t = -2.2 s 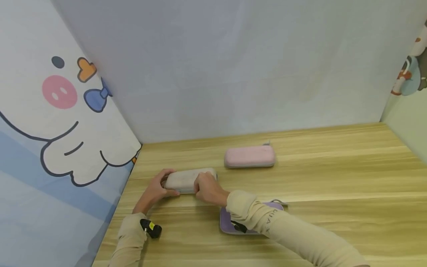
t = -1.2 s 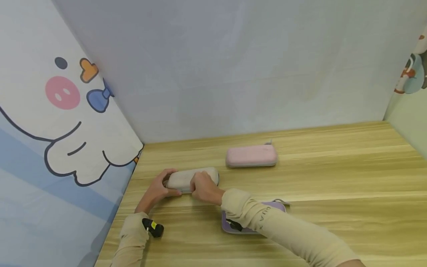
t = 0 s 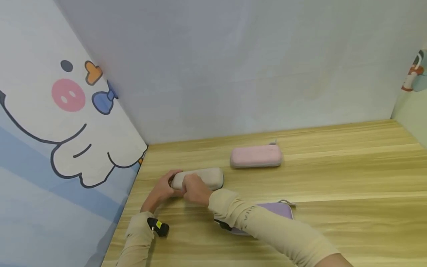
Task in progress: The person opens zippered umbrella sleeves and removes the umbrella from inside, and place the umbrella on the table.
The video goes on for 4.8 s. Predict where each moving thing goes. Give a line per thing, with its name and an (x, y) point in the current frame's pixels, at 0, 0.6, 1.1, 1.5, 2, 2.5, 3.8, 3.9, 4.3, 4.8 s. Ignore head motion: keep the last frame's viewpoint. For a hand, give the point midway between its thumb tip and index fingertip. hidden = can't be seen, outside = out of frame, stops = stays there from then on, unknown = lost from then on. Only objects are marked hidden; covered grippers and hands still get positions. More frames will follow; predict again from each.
beige-gray zippered umbrella case: (197, 180) (197, 181) (198, 182) (197, 184) (195, 191) (199, 198) (197, 201) stops
left hand: (183, 178) (183, 178) (182, 176) (178, 167) (179, 178) (178, 185) (177, 197) stops
right hand: (187, 191) (187, 190) (192, 183) (199, 171) (210, 167) (214, 172) (208, 178) (208, 179) (208, 177) (212, 174)

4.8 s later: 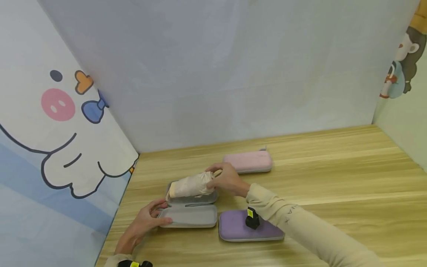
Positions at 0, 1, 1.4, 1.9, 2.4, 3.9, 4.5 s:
cream folded umbrella: (192, 185) (222, 176) (236, 178) (252, 180) (257, 186) stops
left hand: (169, 203) (168, 202) (168, 203) (168, 203) (168, 202) (183, 186) (201, 195)
right hand: (205, 177) (236, 169) (251, 172) (265, 175) (269, 180) (279, 182) (278, 193)

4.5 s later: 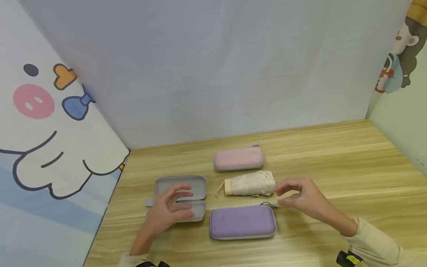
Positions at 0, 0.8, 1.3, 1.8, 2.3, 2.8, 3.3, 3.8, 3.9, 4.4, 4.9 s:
left hand: (190, 195) (216, 213) (219, 219) (221, 219) (222, 219) (225, 221) stops
right hand: (269, 193) (266, 204) (260, 200) (259, 201) (262, 202) (265, 202) (269, 203) (272, 206) stops

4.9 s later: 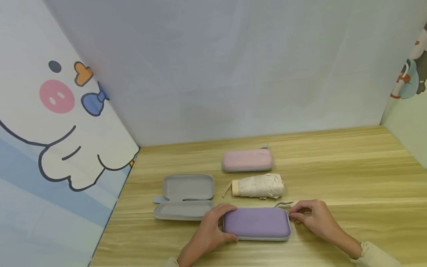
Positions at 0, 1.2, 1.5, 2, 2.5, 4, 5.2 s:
right hand: (283, 210) (286, 215) (287, 216) (287, 220) (288, 225) (286, 238) (278, 240)

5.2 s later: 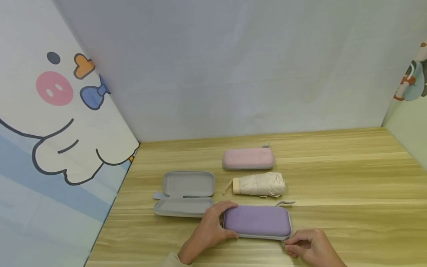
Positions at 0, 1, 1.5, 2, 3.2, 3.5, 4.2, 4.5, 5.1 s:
right hand: (278, 240) (271, 241) (267, 241) (265, 241) (258, 241) (257, 241) (253, 241) (252, 241) (250, 239)

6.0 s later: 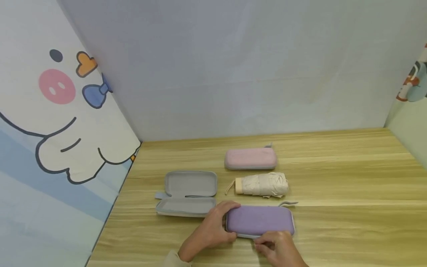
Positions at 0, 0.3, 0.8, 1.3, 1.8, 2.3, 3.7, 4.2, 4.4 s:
left hand: (234, 214) (233, 214) (232, 214) (233, 214) (233, 214) (232, 214) (234, 220) (235, 222) (236, 224)
right hand: (249, 238) (248, 238) (244, 238) (243, 238) (241, 238) (239, 238) (235, 241) stops

